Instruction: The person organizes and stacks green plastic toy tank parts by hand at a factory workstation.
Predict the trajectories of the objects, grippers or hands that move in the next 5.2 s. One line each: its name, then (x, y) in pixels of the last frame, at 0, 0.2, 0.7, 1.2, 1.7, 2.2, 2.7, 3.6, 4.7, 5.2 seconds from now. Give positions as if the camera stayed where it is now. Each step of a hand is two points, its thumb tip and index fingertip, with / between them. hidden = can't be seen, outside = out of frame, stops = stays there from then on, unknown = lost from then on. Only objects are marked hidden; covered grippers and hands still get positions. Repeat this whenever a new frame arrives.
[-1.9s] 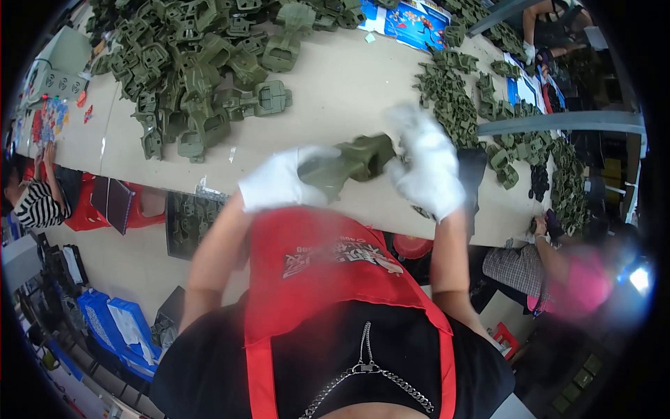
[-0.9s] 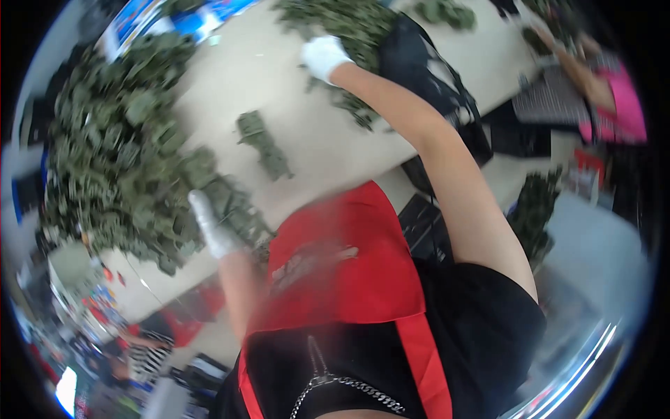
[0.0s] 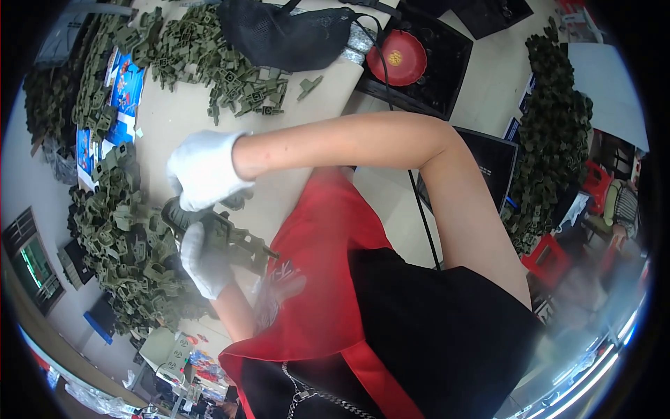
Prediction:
green toy tank hull shell: (220, 236) (220, 234) (210, 233) (216, 220) (229, 217) (227, 248) (236, 253) (208, 255) (197, 266) (199, 266)
green toy tank chassis plate: (237, 199) (237, 199) (237, 199) (237, 199) (237, 199) (237, 199) (237, 199) (193, 234) (226, 184) (171, 305)
small green plastic axle piece: hidden hidden (202, 213) (194, 194) (217, 211) (210, 249) (220, 253) hidden (170, 255) (166, 250)
small green plastic axle piece: hidden hidden hidden (165, 146) (227, 104) (250, 227) (259, 244) (223, 251) (219, 259) hidden
left hand: (191, 232)/(197, 217) (200, 232)/(207, 217) (210, 228)/(184, 213) (223, 213)/(198, 210) (229, 217)/(232, 197) (230, 242)/(223, 230) (250, 248)/(240, 236) (198, 268)/(200, 239) (193, 262)/(189, 255) (197, 259)/(182, 251)
right hand: (192, 202)/(189, 191) (203, 197)/(199, 186) (198, 215)/(193, 205) (195, 193)/(192, 187) (228, 106)/(222, 104) (258, 222)/(246, 214) (267, 239)/(263, 233) (182, 232)/(169, 225) (220, 166)/(212, 154) (169, 256)/(166, 248)

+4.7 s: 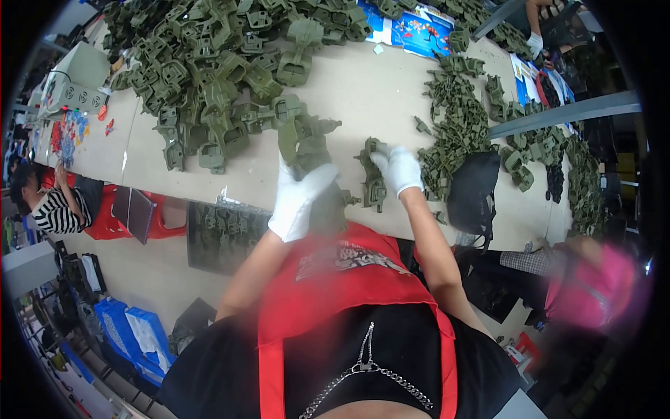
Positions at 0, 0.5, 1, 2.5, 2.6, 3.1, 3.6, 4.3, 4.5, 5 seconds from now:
green toy tank hull shell: (315, 168) (321, 173) (321, 175) (302, 159) (328, 167) (322, 186) (322, 184) (326, 192) (325, 192) (332, 182)
green toy tank chassis plate: (373, 174) (368, 195) (368, 195) (342, 173) (373, 170) (384, 179) (373, 203) hidden hidden hidden
small green plastic axle piece: (319, 128) (342, 133) (338, 135) hidden hidden (311, 162) (358, 141) (354, 160) (346, 161) (356, 153)
small green plastic axle piece: (340, 199) hidden hidden hidden hidden (338, 217) hidden hidden hidden hidden
left hand: (327, 166)/(323, 154) (343, 178)/(327, 145) (345, 189)/(317, 142) (323, 182)/(326, 141) (351, 179)/(326, 135) (323, 177)/(328, 159) (346, 195)/(320, 154) (344, 209)/(322, 164) (351, 212)/(329, 167) (352, 198)/(330, 161)
right hand: (375, 157)/(380, 145) (337, 138)/(341, 131) (338, 134)/(342, 131) (360, 159)/(355, 133) (381, 161)/(379, 142) (393, 172)/(397, 163) (346, 153)/(360, 118) (356, 164)/(364, 153) (347, 169)/(355, 165) (352, 156)/(356, 153)

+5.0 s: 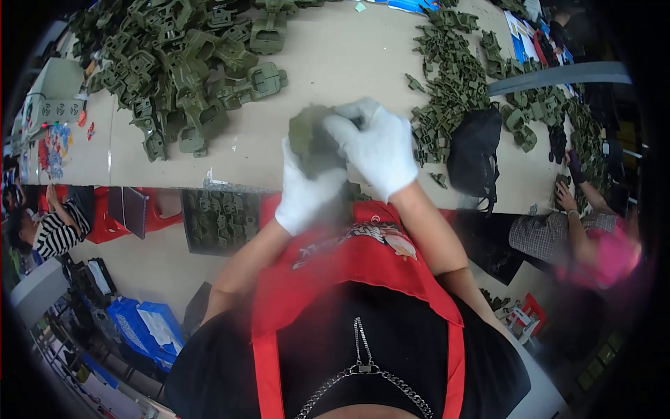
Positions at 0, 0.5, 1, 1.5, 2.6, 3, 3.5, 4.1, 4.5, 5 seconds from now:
green toy tank hull shell: (317, 153) (306, 149) (280, 136) (287, 128) (326, 128) (315, 191) (330, 188) (340, 199) (337, 202) (310, 205)
green toy tank chassis plate: hidden (379, 137) (317, 149) (305, 147) (339, 127) (325, 186) (340, 192) (349, 204) (344, 205) (318, 206)
small green plastic axle piece: (340, 118) (295, 121) hidden hidden hidden hidden hidden hidden hidden hidden
left hand: (340, 168)/(313, 129) (269, 138)/(309, 116) (283, 154)/(300, 106) (272, 126)/(291, 91) (330, 161)/(335, 142) (342, 197)/(341, 151) (339, 228)/(313, 182) (352, 228)/(334, 187) (317, 231)/(295, 172) (318, 218)/(310, 190)
right hand: (336, 122)/(340, 118) (380, 124)/(383, 114) (330, 149)/(324, 126) (295, 107)/(296, 81) (364, 121)/(358, 102) (344, 168)/(342, 130) (345, 216)/(332, 143) (348, 203)/(347, 168) (391, 180)/(388, 162) (299, 212)/(308, 192)

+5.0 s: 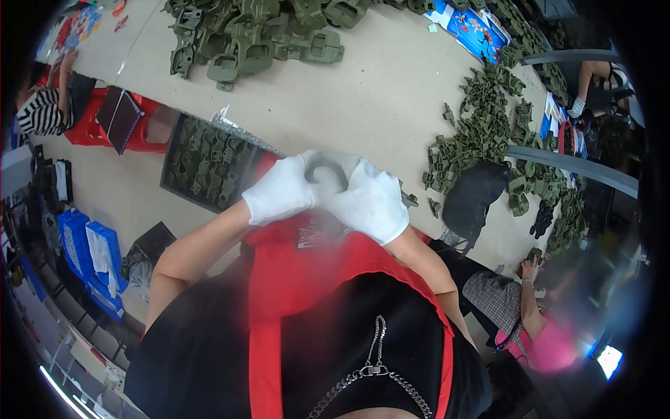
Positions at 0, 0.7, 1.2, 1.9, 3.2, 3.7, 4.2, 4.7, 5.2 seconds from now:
green toy tank hull shell: (328, 178) (347, 177) (342, 153) (523, 102) hidden hidden hidden hidden hidden
green toy tank chassis plate: (329, 183) (349, 184) (342, 159) (520, 105) hidden hidden hidden hidden hidden
green toy tank hull shell: (252, 44) (252, 44) (252, 44) (252, 44) (252, 44) (238, 39) (314, 70) (361, 110) (359, 136)
green toy tank chassis plate: hidden hidden hidden hidden hidden hidden (308, 101) (368, 104) (368, 104)
small green plastic axle piece: hidden hidden hidden hidden hidden hidden hidden (442, 113) (409, 114)
left hand: (331, 193)/(329, 164) (341, 192)/(341, 154) (349, 165)/(349, 128) (412, 126)/(412, 102) (440, 99)/(416, 43) (273, 35)/(234, 9) (314, 110)/(296, 68) (366, 78)/(383, 91) (379, 133)/(368, 92)
right hand: (319, 179)/(331, 165) (347, 200)/(347, 157) (335, 182)/(350, 157) (549, 117)/(533, 110) (443, 64)/(397, 54) (295, 135)/(296, 121) (331, 112)/(341, 76) (441, 118)/(449, 117) (398, 118)/(403, 116)

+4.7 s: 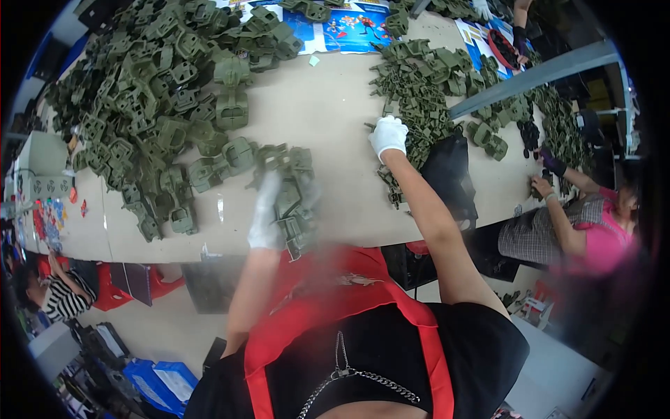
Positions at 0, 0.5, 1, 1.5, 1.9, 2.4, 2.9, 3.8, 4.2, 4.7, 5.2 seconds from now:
green toy tank hull shell: (288, 204) (302, 222) (303, 222) (309, 211) (308, 211) (290, 226) (291, 236) (270, 227) (273, 239) (272, 234) (262, 218)
green toy tank chassis plate: (304, 178) (304, 178) (304, 178) (304, 178) (304, 178) (304, 178) (304, 178) (304, 178) (304, 178) (304, 178) (296, 221)
small green plastic axle piece: (374, 127) (324, 185) (317, 196) (320, 185) (300, 200) (274, 216) (277, 226) (253, 217) (257, 230) (254, 226) hidden
small green plastic axle piece: hidden hidden hidden hidden (385, 108) (333, 233) (318, 251) (302, 235) (305, 257) (297, 257) hidden
left hand: (274, 178)/(296, 174) (312, 214)/(286, 182) (317, 223)/(299, 196) (325, 213)/(305, 185) (318, 217)/(316, 202) (297, 225)/(297, 216) (308, 241)/(310, 234) (277, 221)/(278, 214) (288, 243)/(286, 230) (275, 232)/(278, 223) (246, 232)/(272, 196)
right hand: (375, 132)/(382, 126) (316, 196)/(321, 188) (317, 199)/(325, 194) (321, 186)/(329, 183) (375, 111)/(385, 111) (330, 248)/(333, 233) (321, 258)/(324, 251) (312, 244)/(309, 228) (313, 260)/(313, 252) (304, 214)/(308, 207) (305, 199)/(298, 181)

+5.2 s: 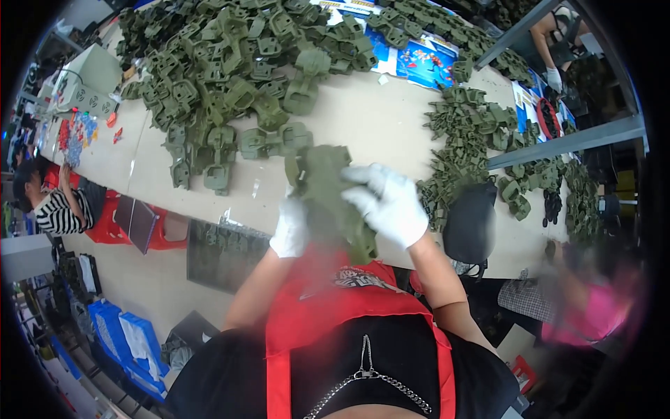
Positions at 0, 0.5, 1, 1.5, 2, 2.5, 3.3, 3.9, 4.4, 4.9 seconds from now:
green toy tank hull shell: (306, 194) (329, 176) (319, 173) (361, 236) (353, 237) (343, 241) (325, 248) (333, 235) (462, 124) hidden
green toy tank chassis plate: (340, 204) (342, 189) (331, 182) (364, 243) (358, 242) (348, 246) (330, 251) (336, 239) (461, 129) hidden
left hand: (291, 197)/(322, 178) (341, 180)/(339, 146) (318, 189)/(324, 162) (355, 267)/(348, 226) (361, 256)/(352, 230) (359, 238)/(356, 203) (331, 259)/(325, 230) (337, 248)/(337, 206) (350, 173)/(319, 138) (317, 157)/(300, 142)
right hand: (353, 188)/(353, 170) (344, 166)/(340, 144) (357, 190)/(361, 157) (375, 257)/(368, 213) (367, 233)/(365, 198) (366, 209)/(364, 194) (319, 252)/(320, 227) (338, 266)/(335, 223) (467, 111)/(462, 106) (421, 122)/(422, 114)

